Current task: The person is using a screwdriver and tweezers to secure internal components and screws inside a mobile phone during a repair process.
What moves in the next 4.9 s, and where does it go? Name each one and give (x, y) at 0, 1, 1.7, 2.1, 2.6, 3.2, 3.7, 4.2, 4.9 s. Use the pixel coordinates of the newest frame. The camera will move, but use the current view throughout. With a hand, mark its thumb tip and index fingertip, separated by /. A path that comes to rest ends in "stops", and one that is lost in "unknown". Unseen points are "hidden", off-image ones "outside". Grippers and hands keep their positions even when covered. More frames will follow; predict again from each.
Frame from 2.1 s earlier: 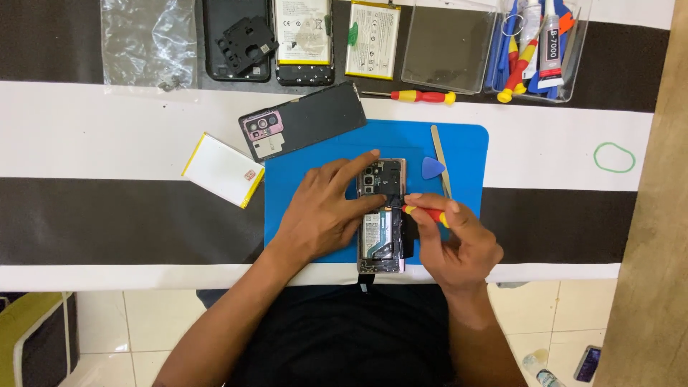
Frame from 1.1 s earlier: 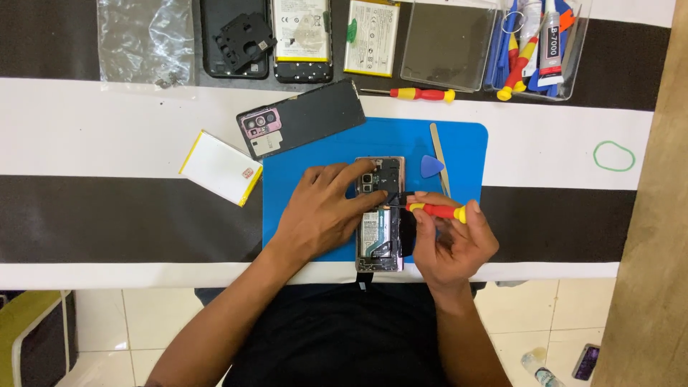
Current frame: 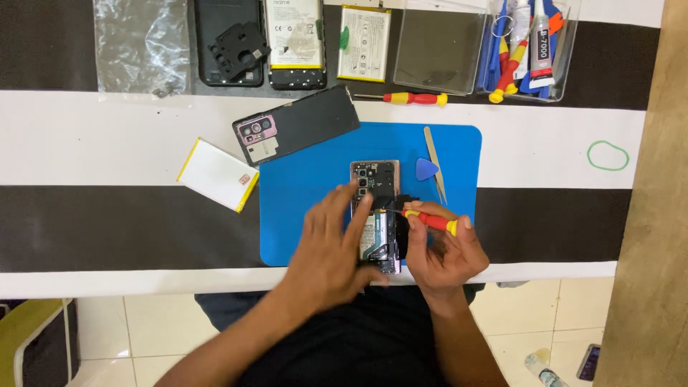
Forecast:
red and yellow screwdriver: (430, 220) (421, 186) (405, 186) (414, 183) (413, 187) (419, 174) (416, 165) (412, 175) (415, 199)
opened pink-framed smartphone: (375, 217) (381, 199) stops
left hand: (388, 277)/(374, 199) (386, 260)/(364, 176) (388, 262)/(364, 176) (388, 261)/(364, 175) (388, 262)/(361, 175) (412, 181)/(417, 165) (340, 99)/(358, 98) (345, 101)/(365, 93) (345, 101)/(364, 92)
right hand: (417, 219)/(470, 217) (419, 183)/(436, 173) (402, 188)/(409, 178) (409, 179)/(420, 168) (419, 187)/(420, 183) (419, 170)/(422, 163) (411, 169)/(423, 149) (410, 179)/(417, 161) (405, 215)/(428, 202)

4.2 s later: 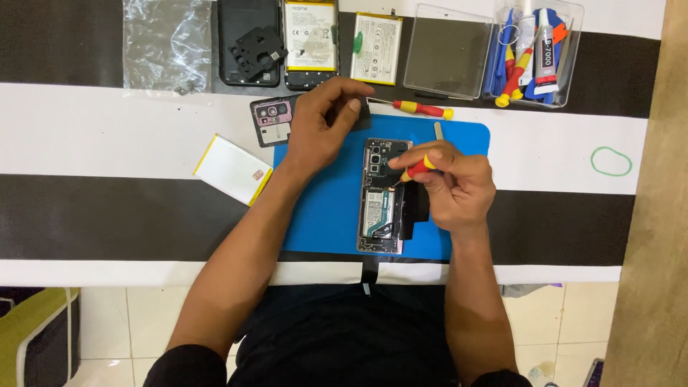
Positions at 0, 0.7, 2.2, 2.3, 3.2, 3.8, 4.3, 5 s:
red and yellow screwdriver: (417, 168) (419, 192) (423, 189) (426, 189) stops
right hand: (414, 173)/(422, 154) (409, 209)/(432, 194) (417, 199)/(423, 195) (421, 194)/(439, 190) (411, 196)/(423, 187) (403, 198)/(422, 180) (407, 195)/(428, 185) (424, 185)/(427, 188)

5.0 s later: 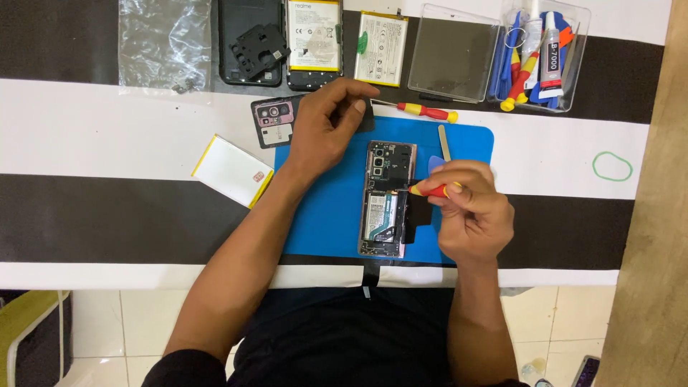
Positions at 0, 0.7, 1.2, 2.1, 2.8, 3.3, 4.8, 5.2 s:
red and yellow screwdriver: (430, 190) (430, 191) (431, 192) (418, 190) (402, 184) (393, 188) (415, 184) (443, 209)
right hand: (430, 191)/(433, 195) (429, 193)/(438, 191) (431, 192)/(441, 193) (407, 196)/(434, 180) (394, 191)/(419, 173) (395, 181)/(389, 183) (408, 187)/(425, 181) (437, 207)/(457, 203)

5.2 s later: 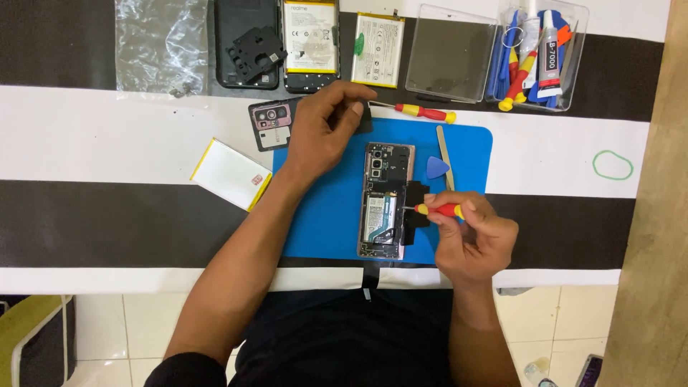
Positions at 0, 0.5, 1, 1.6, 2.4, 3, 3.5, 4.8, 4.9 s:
red and yellow screwdriver: (441, 211) (438, 212) (438, 210) (443, 207) (451, 207) (420, 219) (425, 215) stops
right hand: (435, 208)/(454, 204) (431, 211)/(449, 207) (427, 207)/(453, 203) (438, 204)/(471, 199) (448, 202)/(485, 198) (415, 219)/(411, 221) (422, 218)/(427, 221) (414, 222)/(426, 217) (416, 219)/(433, 217)

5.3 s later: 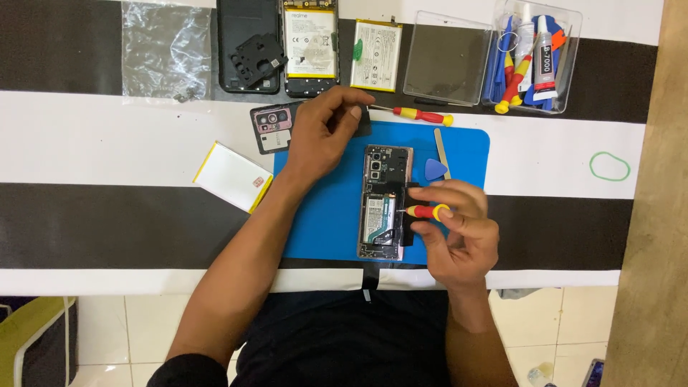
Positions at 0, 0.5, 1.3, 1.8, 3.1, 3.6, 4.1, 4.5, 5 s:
right hand: (411, 217)/(431, 214) (411, 216)/(427, 212) (430, 222)/(448, 224) (424, 219)/(423, 223) (404, 227)/(426, 218) (411, 225)/(423, 223) (415, 219)/(438, 217) (412, 220)/(437, 213) (409, 221)/(429, 208)

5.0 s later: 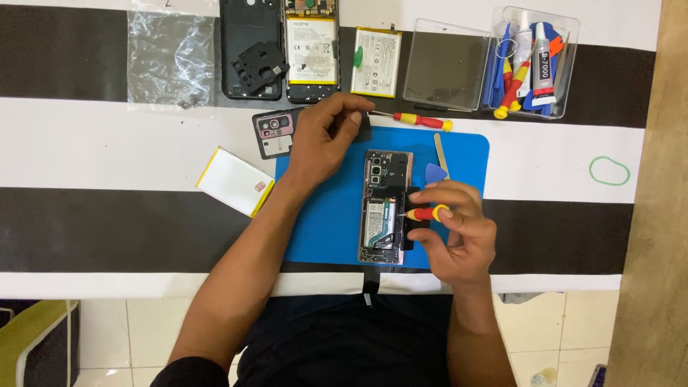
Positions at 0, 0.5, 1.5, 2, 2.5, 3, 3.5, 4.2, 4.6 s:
right hand: (409, 225)/(429, 212) (415, 226)/(426, 210) (406, 232)/(416, 220) (415, 229)/(428, 225) (411, 231)/(427, 229) (415, 227)/(429, 225) (419, 230)/(423, 235) (427, 220)/(425, 229) (432, 216)/(436, 222)

